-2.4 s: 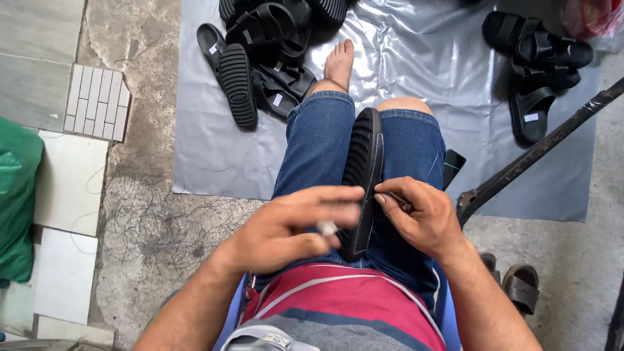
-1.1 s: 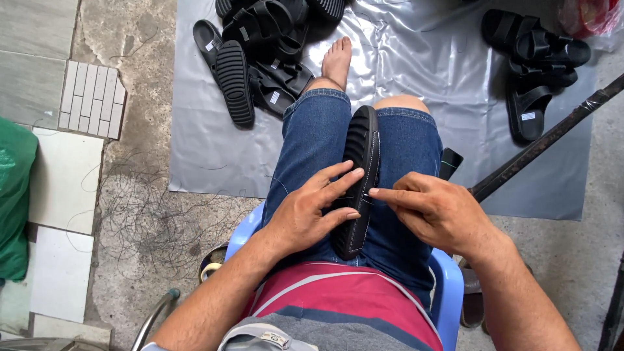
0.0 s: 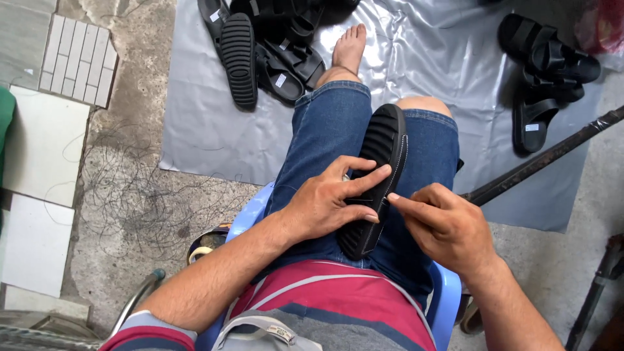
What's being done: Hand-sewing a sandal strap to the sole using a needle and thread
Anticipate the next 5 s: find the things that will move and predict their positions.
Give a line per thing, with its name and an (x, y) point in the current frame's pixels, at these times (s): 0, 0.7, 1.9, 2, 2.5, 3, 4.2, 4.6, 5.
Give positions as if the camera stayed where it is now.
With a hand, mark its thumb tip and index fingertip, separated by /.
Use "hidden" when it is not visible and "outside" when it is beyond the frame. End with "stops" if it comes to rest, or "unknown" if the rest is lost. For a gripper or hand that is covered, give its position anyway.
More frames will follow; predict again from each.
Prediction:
small white thread spool: (346, 177) (344, 179) (342, 179) (344, 178) hidden hidden hidden (345, 204) hidden
left hand: (379, 217)/(386, 164) (382, 227)/(386, 166) (372, 217)/(381, 172) (374, 218)/(383, 170) (346, 210)/(348, 206) (362, 202)/(363, 188) (373, 221)/(373, 216) (364, 236)/(367, 232) (352, 205)/(365, 190)
right hand: (409, 213)/(394, 199) (401, 208)/(393, 204) (407, 206)/(387, 198) (405, 203)/(386, 195) (404, 212)/(392, 200) (401, 216)/(391, 196) (402, 212)/(398, 218) (458, 236)/(457, 229) (406, 218)/(406, 199)

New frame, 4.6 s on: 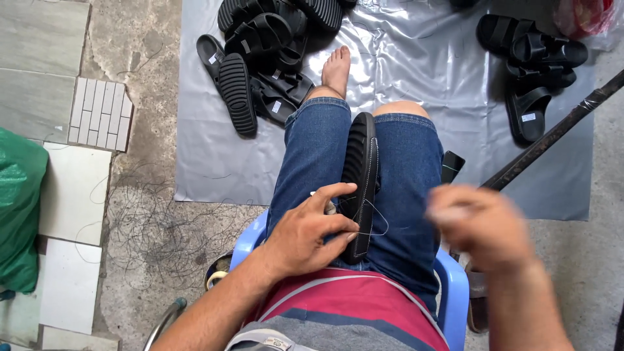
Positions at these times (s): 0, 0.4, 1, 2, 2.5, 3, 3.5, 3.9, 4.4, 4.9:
wooden-handled sewing awl: hidden hidden (402, 205) hidden hidden hidden hidden hidden hidden (437, 220)
small white thread spool: (330, 207) hidden hidden hidden hidden (326, 177) (326, 201) (322, 208) hidden hidden
left hand: (351, 235)/(354, 231) (336, 207)/(348, 192) (353, 223)/(356, 180) (361, 212)/(364, 164) (361, 211)/(361, 162) (363, 208)/(358, 159) (350, 206)/(348, 174) (340, 216)/(347, 215) (344, 202)/(378, 174) (378, 202)/(380, 193)
right hand: (441, 226)/(439, 219) (390, 214)/(387, 196) (379, 193)/(376, 190) (401, 204)/(376, 189) (398, 211)/(372, 192) (391, 204)/(378, 195) (389, 201)/(376, 191) (386, 206)/(373, 191) (391, 209)/(376, 189) (414, 229)/(403, 177)

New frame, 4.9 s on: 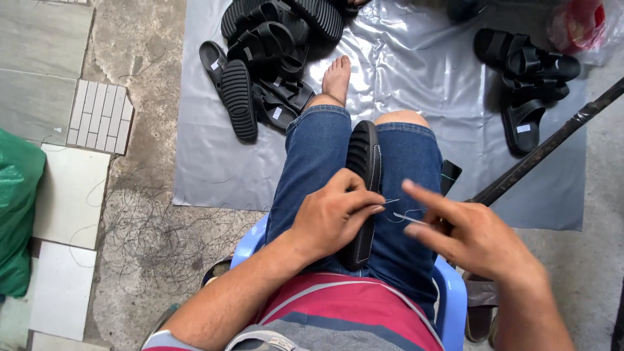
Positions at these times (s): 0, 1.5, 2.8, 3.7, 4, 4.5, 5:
wooden-handled sewing awl: (437, 226) (398, 205) hidden hidden hidden hidden hidden
left hand: (379, 208)/(381, 199) (313, 232)/(333, 240) (363, 213)/(365, 168) (363, 210)/(364, 162) (364, 209)/(364, 160) (339, 203)/(343, 197) (341, 193)/(347, 174)
right hand: (414, 235)/(403, 184) (378, 195)/(376, 190) (400, 204)/(379, 190) (395, 202)/(378, 194) (394, 204)/(380, 194) (396, 201)/(386, 192) (386, 209)/(376, 191)

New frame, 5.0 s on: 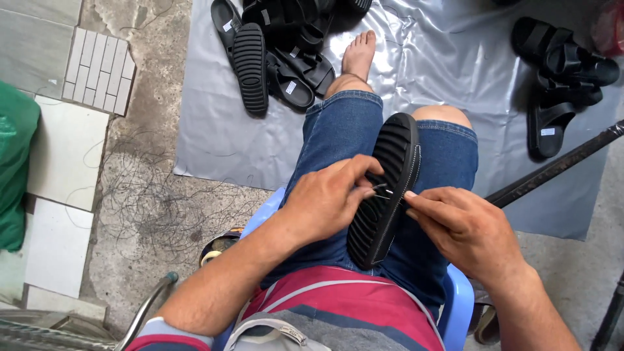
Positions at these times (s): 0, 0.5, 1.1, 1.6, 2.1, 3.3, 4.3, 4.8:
wooden-handled sewing awl: hidden hidden (441, 220) (432, 213) (424, 206) hidden hidden hidden
left hand: (367, 193)/(377, 174) (400, 221)/(411, 182) (396, 210)/(392, 210) (375, 233)/(377, 231) (368, 213)/(366, 210) (372, 200)/(387, 161) (385, 208)/(401, 163) (387, 204)/(395, 153)
right hand: (413, 215)/(405, 196) (470, 227)/(448, 190) (419, 211)/(411, 218) (486, 211)/(481, 214) (408, 195)/(406, 188) (433, 207)/(408, 190) (425, 205)/(406, 189) (409, 200)/(404, 192)

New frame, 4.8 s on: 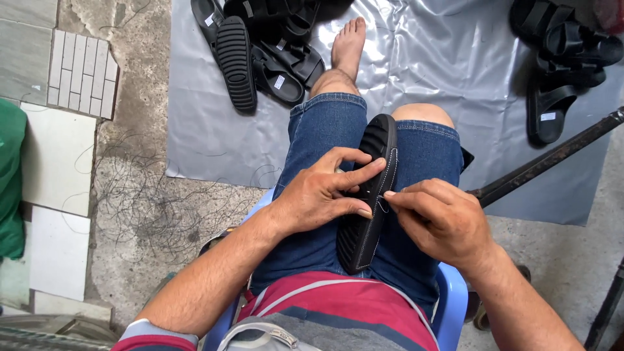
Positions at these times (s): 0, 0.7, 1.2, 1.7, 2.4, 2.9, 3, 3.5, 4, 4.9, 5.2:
black sandal with white stitching: (369, 193) (384, 184) (339, 200) (345, 188) (355, 180) (365, 174) (369, 176) (361, 178) (359, 199) (373, 202) (374, 203)
small white thread spool: hidden (364, 174) (318, 205) (328, 191) (340, 180) (349, 173) (352, 172) (340, 174) (335, 199) hidden hidden
black smartphone: (466, 159) (466, 159) (475, 150) (474, 141) (480, 132) (459, 184) stops
left hand: (372, 213)/(379, 160) (374, 220)/(368, 144) (321, 178)/(322, 191) (327, 169)/(332, 178) (345, 206)/(348, 161) (357, 201)/(356, 149) (360, 205)/(359, 149) (363, 216)/(343, 147) (359, 228)/(337, 168) (362, 200)/(372, 193) (362, 215)/(400, 185)
right hand: (396, 207)/(390, 200) (482, 173)/(488, 171) (444, 165)/(469, 170) (442, 161)/(471, 166) (448, 167)/(452, 162) (434, 179)/(432, 181) (430, 187)/(428, 190) (448, 213)/(448, 210) (486, 196)/(480, 187) (415, 227)/(395, 204) (407, 226)/(395, 204)

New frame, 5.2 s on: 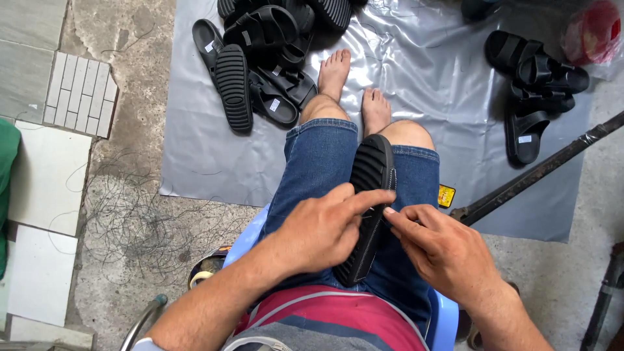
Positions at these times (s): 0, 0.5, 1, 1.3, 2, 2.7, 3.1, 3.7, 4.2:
left hand: (355, 223)/(391, 192) (386, 239)/(396, 195) (387, 218)/(386, 219) (385, 242)/(387, 236) (347, 219)/(366, 188) (366, 243)/(374, 199) (327, 210)/(340, 211) (371, 225)/(384, 179) (370, 225)/(381, 180)
right hand: (399, 234)/(387, 211) (447, 245)/(426, 207) (402, 236)/(407, 187) (402, 223)/(403, 222) (410, 229)/(412, 199) (400, 211)/(392, 204) (406, 233)/(398, 208) (419, 221)/(392, 202) (418, 221)/(392, 203)

